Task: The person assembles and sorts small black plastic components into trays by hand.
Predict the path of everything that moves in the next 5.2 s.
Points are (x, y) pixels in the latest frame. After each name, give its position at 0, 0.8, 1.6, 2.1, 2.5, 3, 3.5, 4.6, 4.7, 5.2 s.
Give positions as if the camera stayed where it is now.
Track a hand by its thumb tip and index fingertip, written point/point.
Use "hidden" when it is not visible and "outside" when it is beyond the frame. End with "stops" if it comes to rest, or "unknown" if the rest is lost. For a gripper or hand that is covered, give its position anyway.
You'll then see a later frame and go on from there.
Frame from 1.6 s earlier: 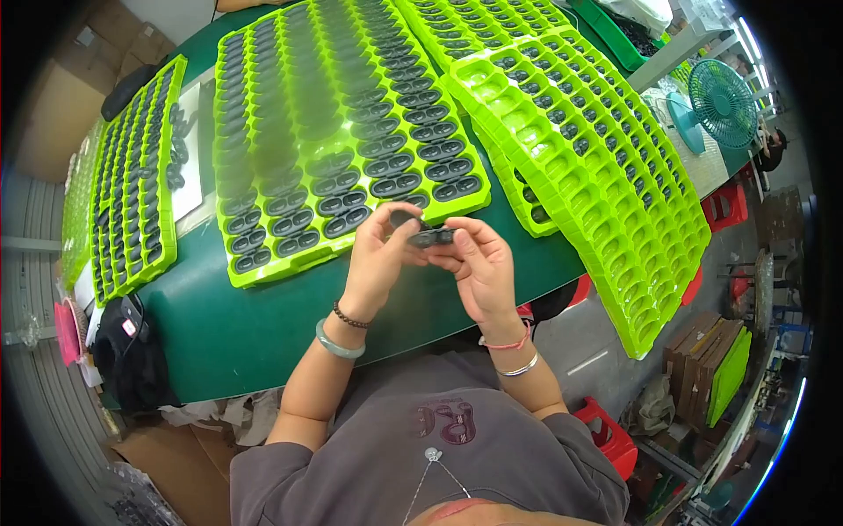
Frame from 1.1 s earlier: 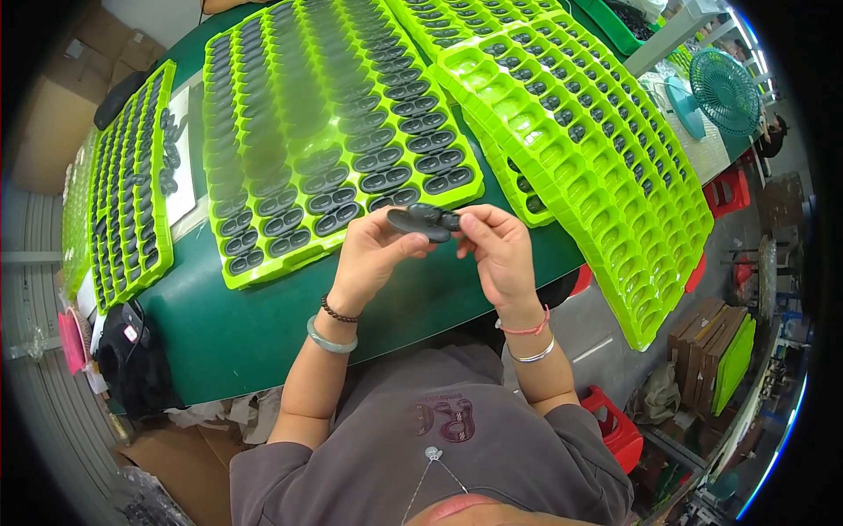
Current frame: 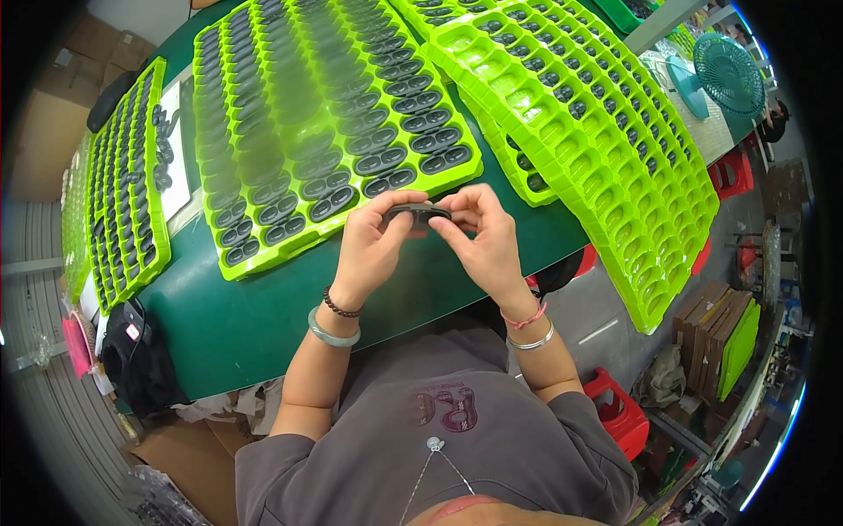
black oval plastic shell: (416, 214) (419, 215) (364, 175) hidden hidden hidden hidden hidden hidden hidden
black two-socket plastic insert: (420, 212) (419, 215) (364, 175) hidden hidden hidden hidden hidden hidden hidden
black oval plastic shell: hidden hidden (297, 111) (322, 136) (343, 156) (369, 183) (402, 222) (423, 206) (423, 206) (430, 213)
black two-socket plastic insert: hidden hidden hidden hidden hidden (571, 110) (522, 160) (430, 201) (430, 201) (433, 211)
left hand: (414, 211)/(423, 195) (396, 199)/(420, 202) (348, 176)/(349, 167) (301, 115)/(295, 113) (295, 107)/(296, 108) (371, 176)/(370, 153) (395, 182)/(405, 181) (423, 210)/(426, 184) (422, 210)/(425, 184) (423, 213)/(432, 193)
right hand: (441, 217)/(439, 206) (441, 206)/(430, 202) (441, 219)/(432, 204) (524, 234)/(520, 216) (586, 116)/(578, 96) (583, 119)/(572, 108) (531, 169)/(522, 164) (455, 217)/(447, 203) (454, 218)/(447, 204) (448, 218)/(447, 209)

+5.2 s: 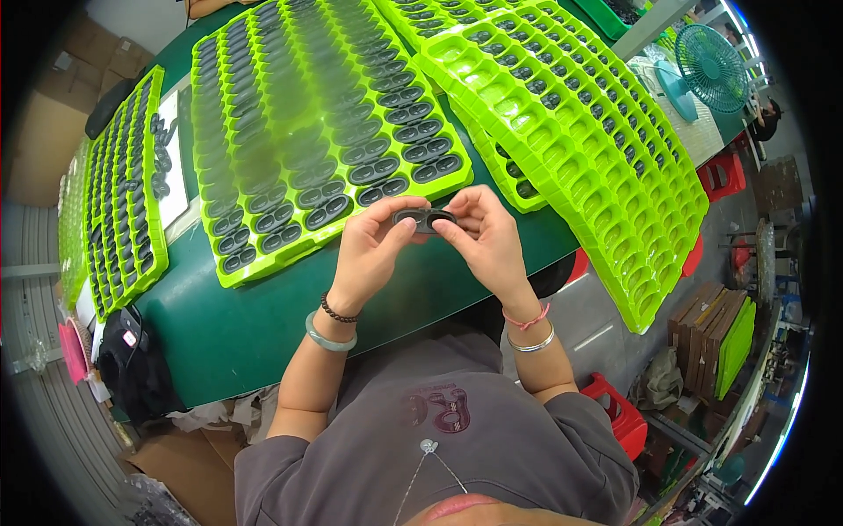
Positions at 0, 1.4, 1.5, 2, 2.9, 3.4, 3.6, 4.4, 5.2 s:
black oval plastic shell: (421, 221) (423, 214) (401, 188) (300, 121) stops
black two-socket plastic insert: (424, 218) (423, 214) (401, 188) (300, 121) stops
black oval plastic shell: (287, 109) (287, 109) (287, 109) (309, 132) (354, 181) (377, 216) (384, 222) (387, 211) (400, 208)
black two-socket plastic insert: hidden hidden hidden hidden (544, 102) (564, 94) (524, 133) (418, 205) (404, 205)
left hand: (414, 220)/(423, 201) (407, 215)/(406, 208) (377, 192)/(374, 186) (297, 112)/(289, 108) (343, 180)/(333, 149) (389, 207)/(373, 185) (397, 207)/(396, 195) (358, 188)/(388, 184) (387, 201)/(398, 183)
right hand: (439, 225)/(438, 216) (434, 209)/(427, 200) (430, 215)/(423, 198) (524, 253)/(517, 242) (555, 111)/(548, 97) (570, 99)/(566, 97) (527, 145)/(521, 132) (442, 213)/(428, 209) (425, 229)/(424, 211)

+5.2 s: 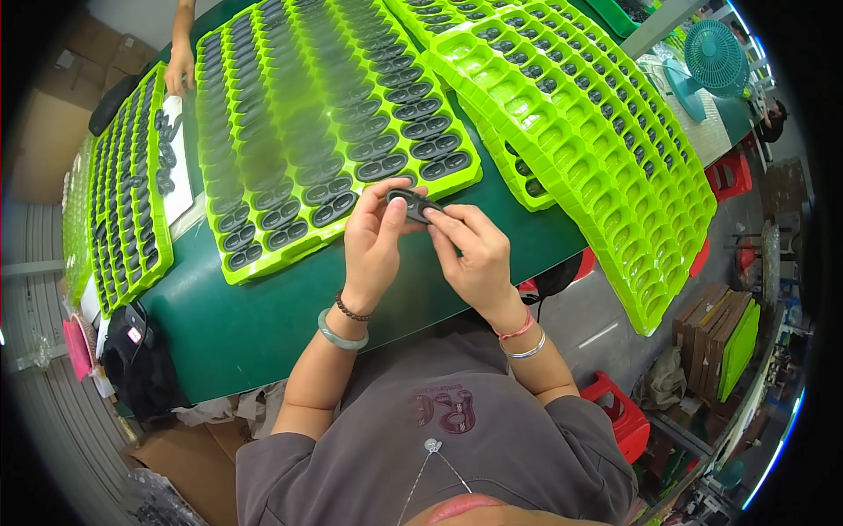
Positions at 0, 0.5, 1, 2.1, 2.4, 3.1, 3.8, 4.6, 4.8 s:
black oval plastic shell: (411, 206) (423, 218) (421, 213) (290, 99) (305, 102) stops
black two-socket plastic insert: (415, 204) (424, 215) (421, 210) (290, 99) (305, 102) stops
black oval plastic shell: hidden hidden hidden hidden hidden (326, 132) (404, 211) (415, 206) (412, 200)
black two-socket plastic insert: hidden hidden hidden hidden hidden (542, 87) (564, 69) (439, 188) (446, 186)
left hand: (397, 199)/(408, 182) (413, 217)/(411, 208) (408, 209)/(411, 200) (278, 102)/(269, 105) (298, 89)/(295, 85) (324, 146)/(323, 118) (394, 204)/(393, 193) (418, 214)/(420, 190) (417, 212)/(414, 187)
right hand: (435, 228)/(435, 210) (445, 217)/(439, 204) (440, 216)/(431, 207) (466, 246)/(451, 238) (518, 252)/(506, 240) (562, 100)/(542, 78) (567, 79)/(566, 75) (470, 189)/(456, 184) (476, 194)/(463, 188)

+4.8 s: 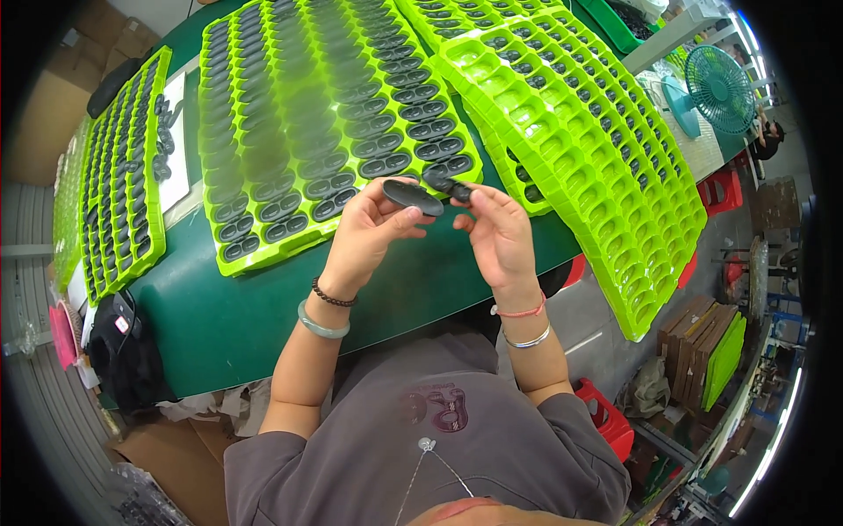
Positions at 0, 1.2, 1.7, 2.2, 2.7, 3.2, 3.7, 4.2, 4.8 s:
black oval plastic shell: (412, 199) (411, 202) (418, 217) (417, 209) (298, 77) (305, 84) hidden hidden hidden
black two-socket plastic insert: (448, 185) (417, 201) (420, 215) (417, 206) (298, 77) (305, 84) hidden hidden hidden
black oval plastic shell: hidden hidden hidden hidden hidden hidden hidden (291, 201) (360, 199)
left hand: (419, 210)/(416, 185) (420, 217)/(417, 188) (416, 215)/(425, 201) (405, 208)/(411, 200) (283, 83)/(274, 80) (255, 109)/(252, 106) (241, 121)/(235, 122) (290, 201)/(290, 183) (358, 204)/(358, 173)
right hand: (478, 195)/(464, 188) (441, 219)/(444, 207) (441, 214)/(441, 206) (434, 209)/(432, 200) (452, 238)/(449, 231) (459, 236)/(454, 233) (584, 164)/(583, 158) (531, 92)/(515, 78) (536, 94)/(527, 87)

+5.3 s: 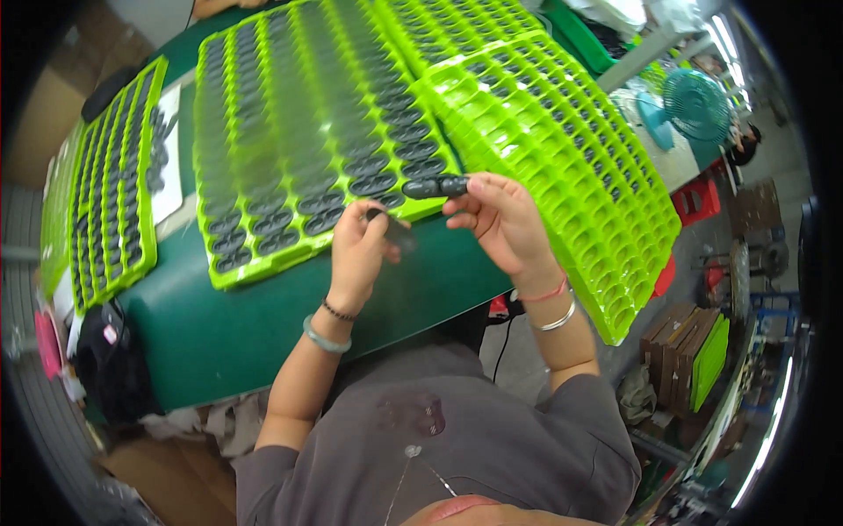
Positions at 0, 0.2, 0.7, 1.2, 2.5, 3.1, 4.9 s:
black oval plastic shell: (391, 229) (382, 223) (401, 228) (404, 227) (406, 235) (412, 229) (262, 150)
black two-socket plastic insert: (436, 187) (402, 221) (419, 229) (408, 226) (406, 233) (412, 229) (262, 150)
left hand: (383, 215)/(383, 204) (387, 218)/(389, 206) (403, 233)/(400, 222) (404, 238)/(399, 225) (394, 231)/(398, 223) (384, 219)/(401, 220) (320, 199)/(328, 171)
right hand: (474, 187)/(458, 189) (434, 224)/(420, 214) (442, 227)/(434, 221) (429, 239)/(427, 233) (417, 233)/(411, 230) (436, 209)/(413, 216) (502, 107)/(488, 93)

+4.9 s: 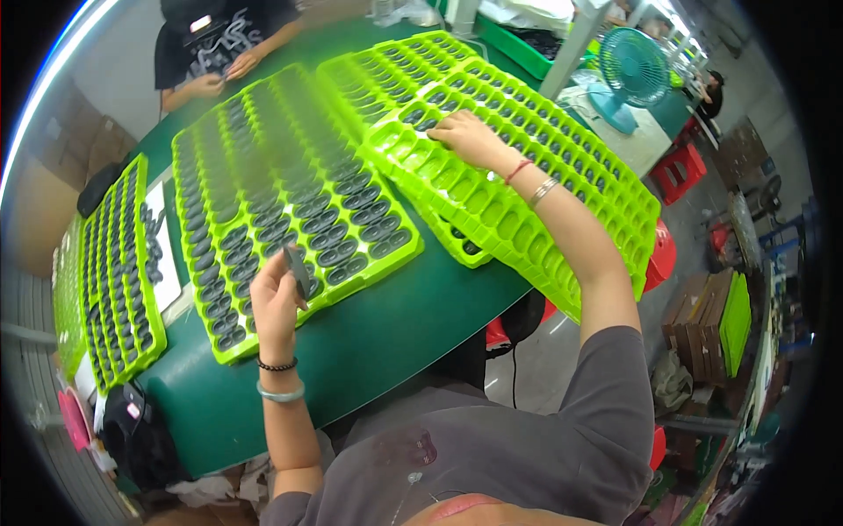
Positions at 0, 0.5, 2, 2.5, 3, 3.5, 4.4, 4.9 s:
black oval plastic shell: (298, 270) (339, 286) (360, 278) (352, 278) (358, 286) (365, 298) (315, 261) hidden
black two-socket plastic insert: hidden (435, 136) (377, 261) (356, 275) (361, 283) (366, 296) (315, 261) hidden
left hand: (291, 273)/(294, 246) (332, 280)/(342, 270) (361, 283)/(362, 268) (361, 286)/(360, 271) (353, 286)/(361, 271) (357, 295)/(361, 286) (296, 267)/(297, 260) (207, 228)/(203, 227)
right hand: (448, 143)/(430, 134) (445, 145)/(433, 137) (397, 271)/(386, 257) (381, 285)/(371, 273) (373, 296)/(371, 278) (379, 291)/(376, 286) (404, 280)/(392, 279) (406, 305)/(399, 302)

